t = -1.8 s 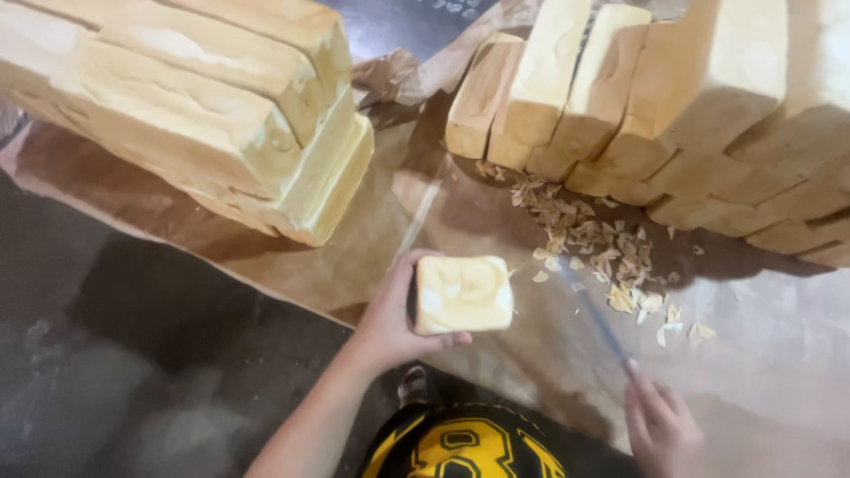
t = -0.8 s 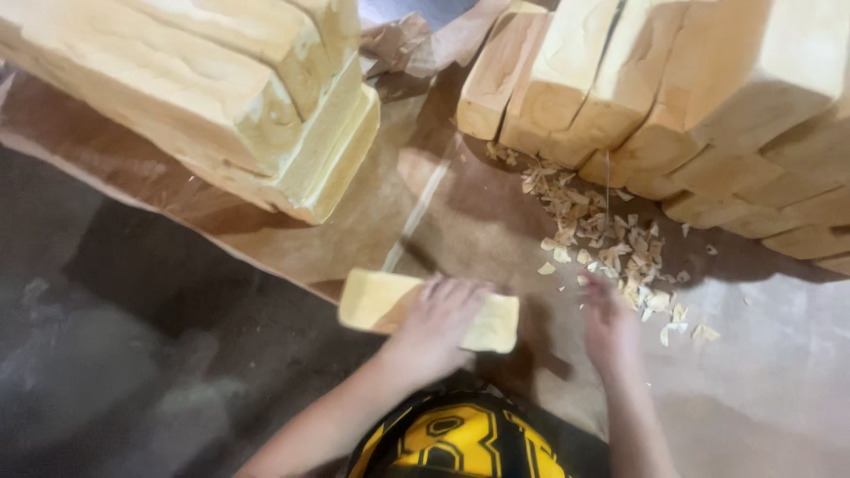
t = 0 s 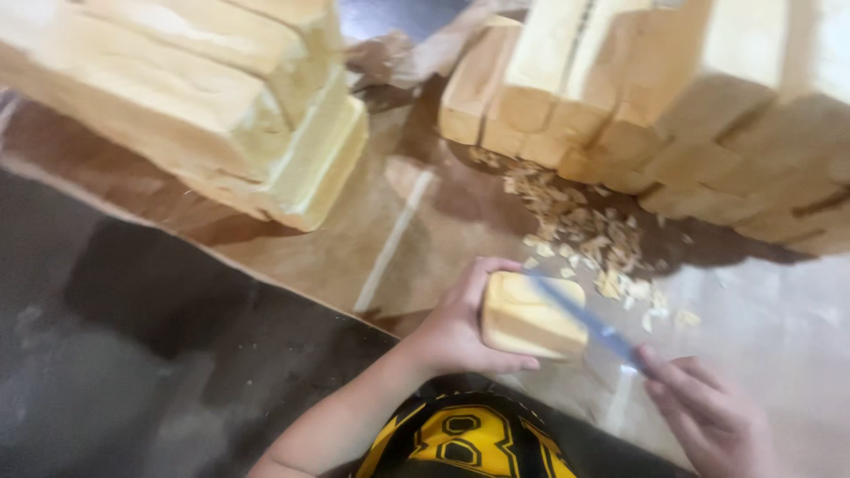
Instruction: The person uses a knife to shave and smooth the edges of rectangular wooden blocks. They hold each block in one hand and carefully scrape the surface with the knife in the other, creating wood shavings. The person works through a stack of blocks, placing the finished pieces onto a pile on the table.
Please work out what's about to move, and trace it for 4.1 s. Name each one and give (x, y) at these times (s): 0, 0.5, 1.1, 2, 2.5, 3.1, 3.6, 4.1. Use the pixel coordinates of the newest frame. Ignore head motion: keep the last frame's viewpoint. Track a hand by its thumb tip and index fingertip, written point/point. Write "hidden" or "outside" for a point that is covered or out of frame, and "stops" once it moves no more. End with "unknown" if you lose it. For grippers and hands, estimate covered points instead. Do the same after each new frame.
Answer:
long knife with yellow-green handle: (614, 340) (613, 403) (617, 396) (638, 338) (652, 318) (575, 304) (556, 260) (512, 315)
pale rectangular block: (534, 316) (579, 346) (583, 346) (596, 349) (601, 350) (449, 299) (422, 264) (404, 256)
left hand: (531, 371)/(517, 270) (556, 391)/(545, 292) (560, 386)/(542, 292) (567, 397)/(558, 296) (574, 403)/(570, 304) (450, 363)/(455, 279) (416, 324)/(370, 255) (355, 292)/(352, 268)
right hand: (653, 391)/(646, 357) (641, 434)/(624, 392) (656, 437)/(659, 413) (668, 378)/(665, 341) (662, 362)/(672, 317) (572, 337)/(562, 320) (546, 279)/(546, 260) (540, 346)/(533, 335)

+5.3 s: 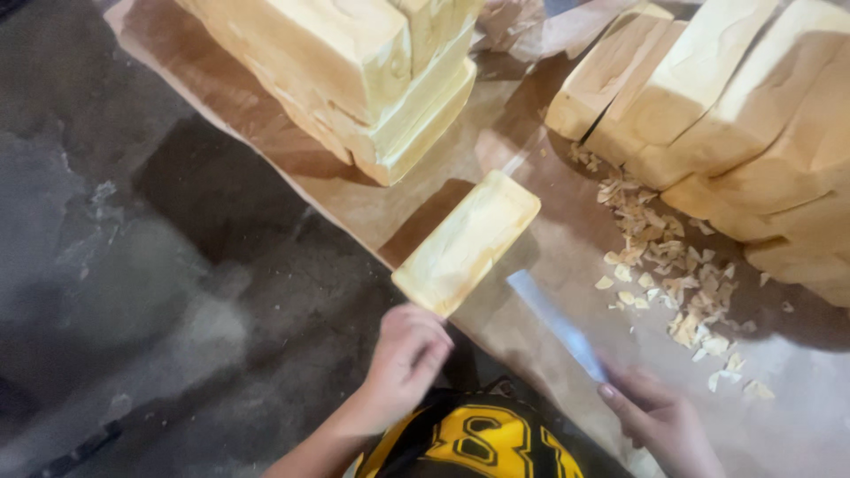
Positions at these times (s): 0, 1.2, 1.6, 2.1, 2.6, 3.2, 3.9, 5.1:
long knife with yellow-green handle: (584, 355) (634, 339) (634, 339) (696, 409) (636, 408) (635, 413) (642, 419) (654, 339)
pale rectangular block: hidden hidden (536, 309) (618, 342) (598, 341) (596, 349) (609, 334) (524, 352)
left hand: (450, 348)/(443, 348) (376, 287)/(365, 261) (519, 388)/(577, 316) (575, 395)/(591, 288) (575, 388)/(578, 283) (567, 390)/(561, 276) (570, 384)/(564, 280) (569, 401)/(585, 310)
right hand: (602, 394)/(597, 367) (735, 192)/(773, 164) (592, 379)/(615, 355) (699, 468)/(708, 432) (674, 459)/(668, 422) (664, 468)/(672, 438) outside/(688, 467) (623, 339)/(620, 329)

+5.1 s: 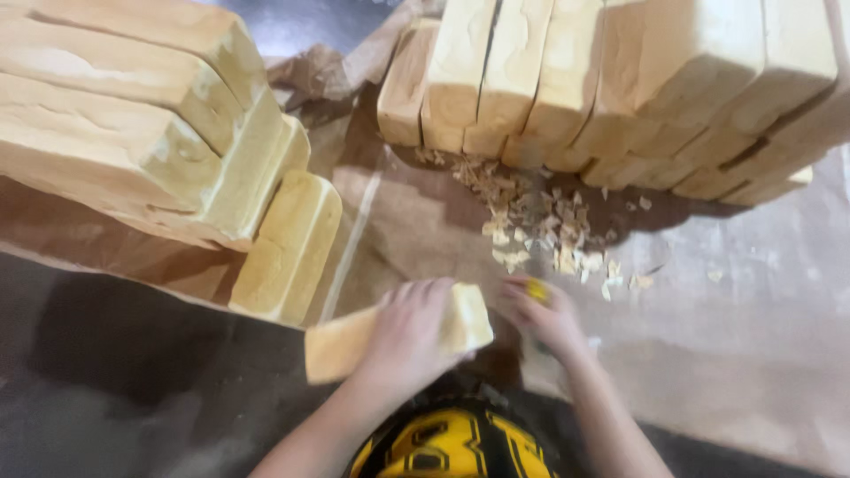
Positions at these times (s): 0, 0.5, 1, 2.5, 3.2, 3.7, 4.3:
long knife with yellow-green handle: (537, 272) (538, 292) (519, 328) (530, 325) (581, 296) (569, 290) (527, 259)
pale rectangular block: (398, 332) (425, 332) (448, 304) (466, 288) (481, 286) (437, 297) (428, 323)
left hand: (473, 355)/(452, 274) (399, 373)/(358, 292) (448, 355)/(433, 251) (476, 340)/(441, 259) (483, 337)/(467, 241) (448, 387)/(449, 332) (379, 396)/(370, 327)
right hand: (514, 284)/(511, 276) (520, 320)/(517, 301) (571, 360)/(556, 323) (574, 365)/(568, 338) (584, 344)/(591, 311) (565, 320)/(560, 299) (533, 294)/(523, 291)

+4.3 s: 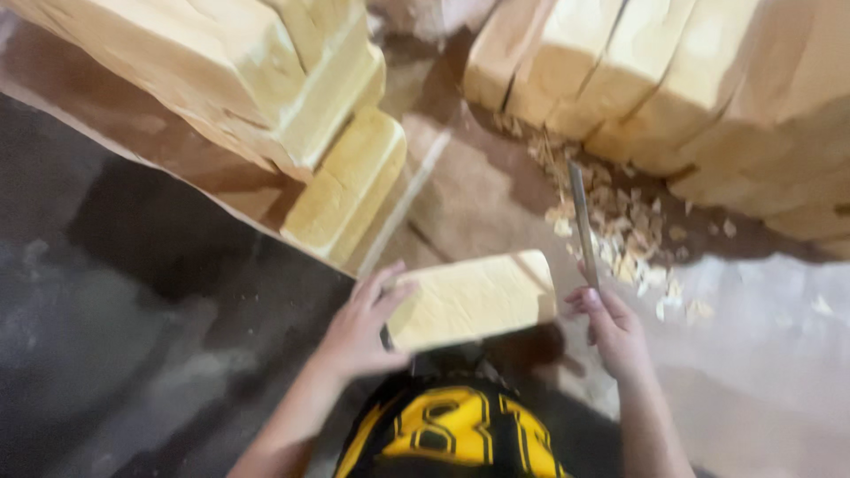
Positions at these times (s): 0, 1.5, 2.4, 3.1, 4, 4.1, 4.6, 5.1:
long knife with yellow-green handle: (588, 259) (602, 272) (549, 303) (527, 348) (562, 278) (549, 276) (488, 224) (533, 238)
pale rectangular block: (470, 300) (449, 262) (430, 264) (428, 263) (412, 257) (411, 262) (411, 263) (412, 256)
left hand: (405, 361)/(411, 290) (408, 308)/(371, 256) (493, 297)/(471, 234) (437, 362)/(428, 305) (386, 313)/(355, 288) (394, 309)/(359, 265) (434, 222)/(403, 175) (399, 210)/(389, 222)
right hand: (585, 297)/(574, 290) (596, 296)/(598, 282) (571, 339)/(572, 304) (554, 377)/(541, 339) (587, 323)/(588, 292) (569, 306)/(569, 276) (515, 247)/(509, 222) (562, 273)/(558, 245)

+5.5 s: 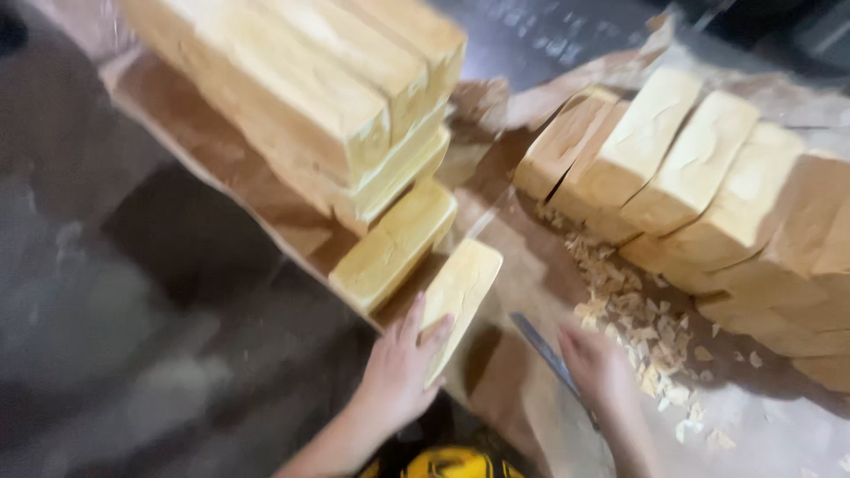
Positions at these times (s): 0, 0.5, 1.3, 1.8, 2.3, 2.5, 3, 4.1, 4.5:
long knife with yellow-green handle: (564, 376) (576, 378) (576, 378) (576, 378) (633, 445) outside (635, 469) (637, 432) (645, 428)
pale rectangular block: (452, 305) (454, 296) (437, 249) (439, 265) stops
pale rectangular block: (562, 143) (562, 143) (555, 111) (570, 403) (584, 429) (589, 433) (597, 438) (517, 399) (535, 411)
left hand: (443, 383)/(453, 316) (446, 376)/(454, 308) (423, 320)/(429, 269) (559, 458)/(562, 330) outside/(579, 371) outside/(584, 381) outside/(591, 388) (563, 465)/(594, 374) (505, 447)/(525, 361)
right hand: (564, 341)/(565, 334) (483, 239)/(481, 232) (564, 135)/(556, 117) (606, 406)/(622, 358) outside/(670, 475) outside outside (634, 408)/(627, 397) (605, 431)/(600, 401)

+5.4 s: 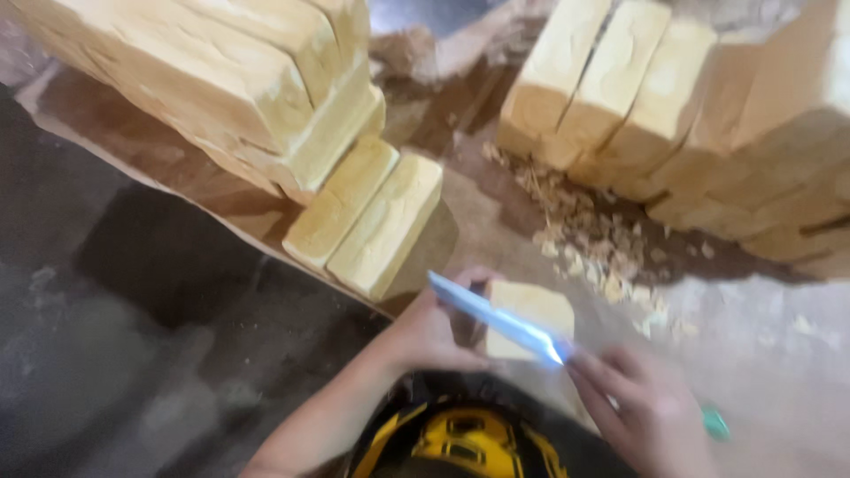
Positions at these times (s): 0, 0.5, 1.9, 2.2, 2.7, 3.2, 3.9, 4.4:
long knife with yellow-green handle: (551, 348) (588, 379) (630, 309) (624, 347) (587, 334) (569, 317) stops
pale rectangular block: (526, 321) (524, 332) (509, 307) (501, 296) (481, 239) (412, 288) (355, 189) (325, 169)
pale rectangular block: (555, 64) (555, 64) (555, 64) (555, 64) (555, 64) (555, 64) (555, 64) (525, 81)
left hand: (494, 375)/(501, 290) (500, 368)/(501, 278) (467, 309)/(436, 259) (525, 392)/(543, 324) (484, 282)/(490, 220) (428, 286)/(421, 236) (335, 275)/(302, 227) (335, 235)/(287, 195)
right hand: (584, 380)/(579, 358) (609, 408)/(606, 376) (630, 338)/(631, 311) (636, 389)/(636, 369) (599, 382)/(602, 356) (438, 245)/(451, 199) (455, 132)/(455, 110) (518, 138)/(523, 92)

